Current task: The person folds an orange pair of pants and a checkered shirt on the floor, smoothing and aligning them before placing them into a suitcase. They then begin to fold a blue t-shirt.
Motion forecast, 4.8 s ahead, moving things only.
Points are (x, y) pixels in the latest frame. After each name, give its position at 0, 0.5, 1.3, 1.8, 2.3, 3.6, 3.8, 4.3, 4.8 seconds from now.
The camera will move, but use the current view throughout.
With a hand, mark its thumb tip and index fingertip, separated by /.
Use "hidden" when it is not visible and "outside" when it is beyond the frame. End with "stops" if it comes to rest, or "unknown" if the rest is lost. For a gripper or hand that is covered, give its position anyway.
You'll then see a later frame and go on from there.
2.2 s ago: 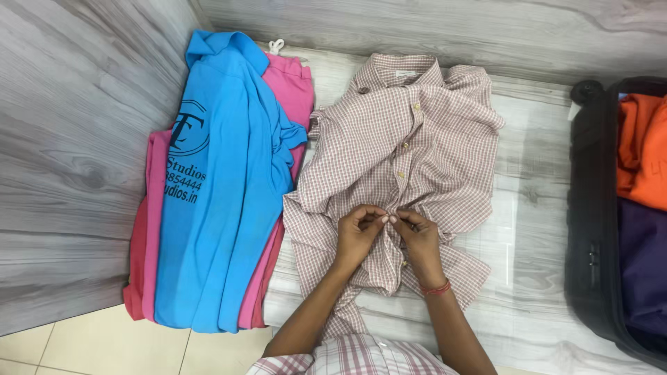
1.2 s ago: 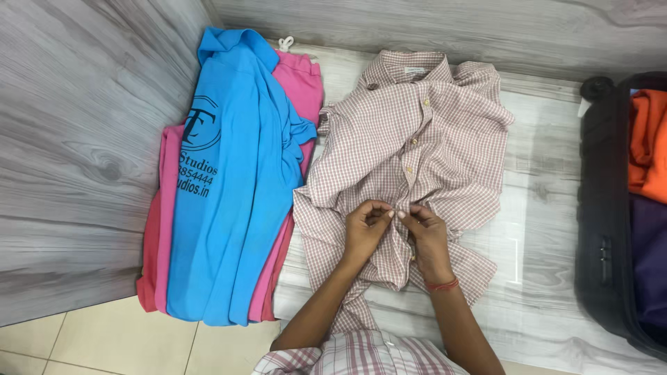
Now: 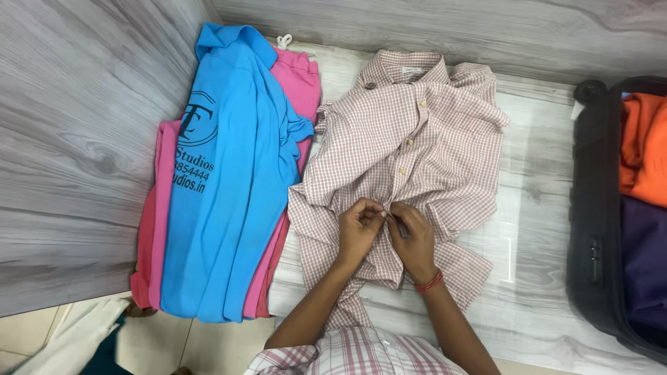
left hand: (383, 213)/(381, 210) (384, 215)/(385, 209) (389, 218)/(393, 193) (384, 217)/(382, 188) (369, 212)/(373, 191) (374, 184)/(371, 143) (376, 258)/(377, 219) (347, 227)/(348, 215) (341, 247)/(325, 206)
right hand: (388, 217)/(391, 209) (391, 220)/(393, 209) (401, 217)/(398, 211) (396, 216)/(396, 205) (412, 215)/(412, 197) (457, 211)/(447, 183) (417, 211)/(423, 183) (417, 242)/(421, 213) (413, 279)/(438, 237)

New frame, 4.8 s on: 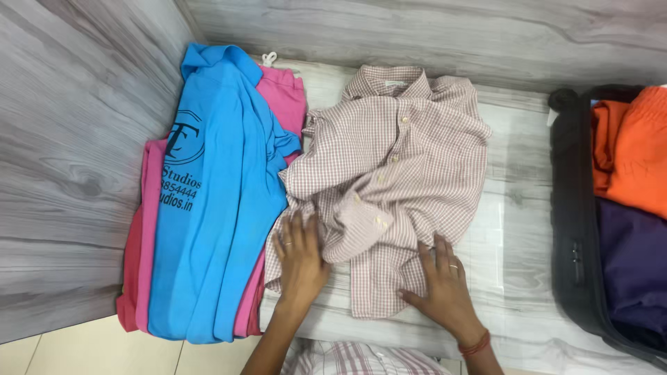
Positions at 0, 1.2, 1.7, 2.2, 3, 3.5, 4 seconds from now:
left hand: (331, 255)/(313, 215) (343, 235)/(338, 194) (327, 285)/(339, 265) (353, 267)/(358, 249) (366, 248)/(373, 219) (355, 244)/(358, 229) (380, 249)/(367, 221)
right hand: (402, 283)/(424, 240) (399, 161)/(406, 138) (401, 229)/(405, 205) (407, 211)/(416, 203) (397, 217)/(403, 212) (400, 234)/(408, 233) (386, 219)/(400, 213)

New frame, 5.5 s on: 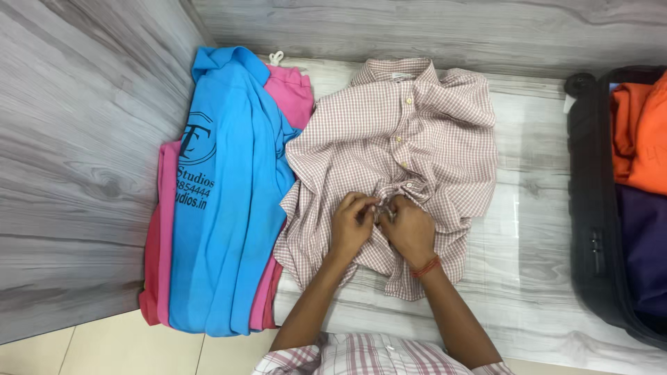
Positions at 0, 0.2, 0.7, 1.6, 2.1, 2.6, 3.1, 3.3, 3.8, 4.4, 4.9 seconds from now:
pink checkered shirt: (393, 177) (389, 174) (392, 175) (392, 175) (390, 178) (395, 190) (394, 215) (426, 237) (410, 245) (432, 110) (389, 149)
left hand: (370, 211)/(376, 199) (369, 211)/(372, 201) (385, 214)/(381, 206) (388, 222)/(388, 205) (392, 219)/(388, 200) (391, 282)/(398, 258) (347, 190)/(346, 162) (398, 262)/(417, 240) (378, 269)/(353, 206) (290, 212)/(296, 185) (233, 198)/(242, 177)
right hand: (383, 212)/(393, 210) (396, 206)/(394, 202) (395, 218)/(397, 212) (396, 220)/(398, 210) (402, 221)/(397, 210) (436, 221)/(444, 205) (417, 214)/(414, 186) (438, 193)/(442, 176) (408, 112)/(406, 90) (595, 130)/(571, 113) (468, 212)/(476, 173)

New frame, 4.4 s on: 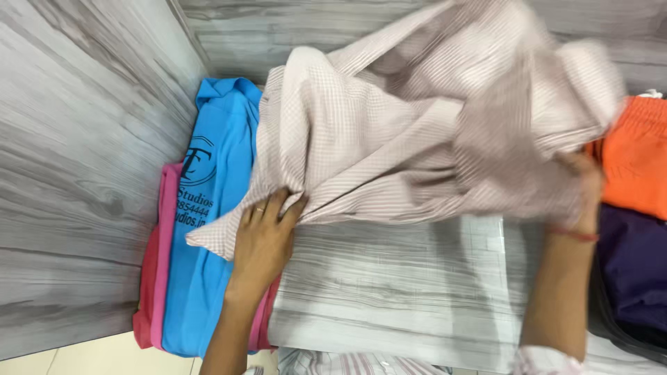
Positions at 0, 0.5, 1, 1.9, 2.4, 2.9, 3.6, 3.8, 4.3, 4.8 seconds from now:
pink checkered shirt: (422, 130) (384, 166) (367, 165) (412, 53) (374, 170) (381, 184) (371, 180) (367, 177) (370, 173) (369, 184)
left hand: (290, 222)/(297, 196) (237, 209)/(246, 189) (347, 263)/(344, 229) (174, 14)/outside (184, 243)/(199, 238) (203, 259)/(206, 257) (217, 203)/(213, 205) (216, 202)/(212, 204) (203, 198)/(199, 199) (270, 218)/(261, 195)
right hand: (570, 150)/(549, 135) (459, 227)/(466, 190) (493, 242)/(496, 241) (629, 77)/(616, 83) (651, 266)/(631, 265) (633, 262)/(609, 251) (535, 217)/(542, 204) (525, 236)/(543, 216) (560, 231)/(553, 214) (484, 208)/(492, 188)

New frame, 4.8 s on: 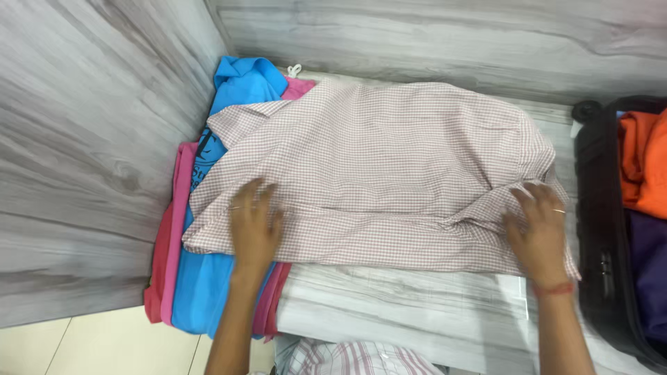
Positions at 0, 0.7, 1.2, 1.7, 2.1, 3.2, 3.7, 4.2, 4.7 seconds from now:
pink checkered shirt: (384, 179) (385, 180) (396, 223) (389, 231) (380, 202) (392, 211) (386, 214) (392, 197) (391, 181)
left hand: (280, 208)/(272, 185) (315, 218)/(308, 188) (324, 277)/(339, 256) (291, 133)/(277, 114) (249, 113)/(236, 89) (258, 98)/(238, 71) (256, 90)/(255, 85) (252, 120)/(256, 115) (247, 72)/(244, 70)
right hand: (504, 213)/(514, 191) (470, 218)/(477, 191) (497, 269)/(495, 246) (513, 169)/(529, 144) (541, 163)/(544, 140) (408, 272)/(392, 249) (494, 128)/(505, 117) (563, 159)/(569, 152) (571, 113)/(570, 107)

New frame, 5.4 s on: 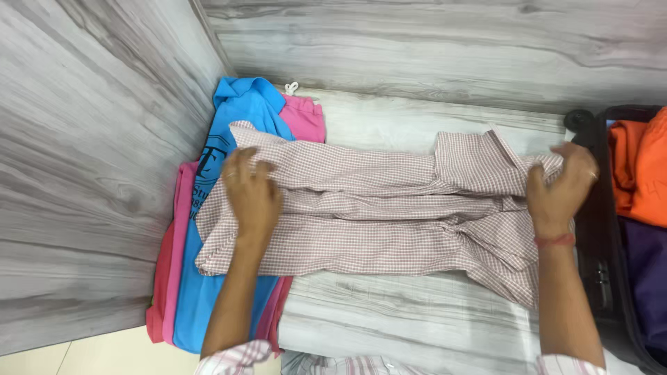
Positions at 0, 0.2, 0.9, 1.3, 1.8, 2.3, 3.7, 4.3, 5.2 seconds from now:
pink checkered shirt: (386, 210) (385, 211) (385, 210) (381, 211) (378, 210) (381, 211) (389, 214) (392, 209) (437, 216)
left hand: (272, 181)/(272, 169) (325, 169)/(315, 145) (312, 168)/(297, 146) (310, 169)/(297, 146) (308, 169)/(295, 147) (310, 185)/(293, 160) (239, 263)/(218, 252) (236, 246)/(222, 235) (371, 263)/(357, 228)
right hand: (533, 167)/(547, 156) (496, 154)/(516, 135) (560, 187)/(552, 166) (482, 230)/(504, 201) (498, 201)/(487, 193) (449, 205)/(456, 179) (280, 146)/(277, 137) (261, 151)/(257, 135) (394, 163)/(407, 145)

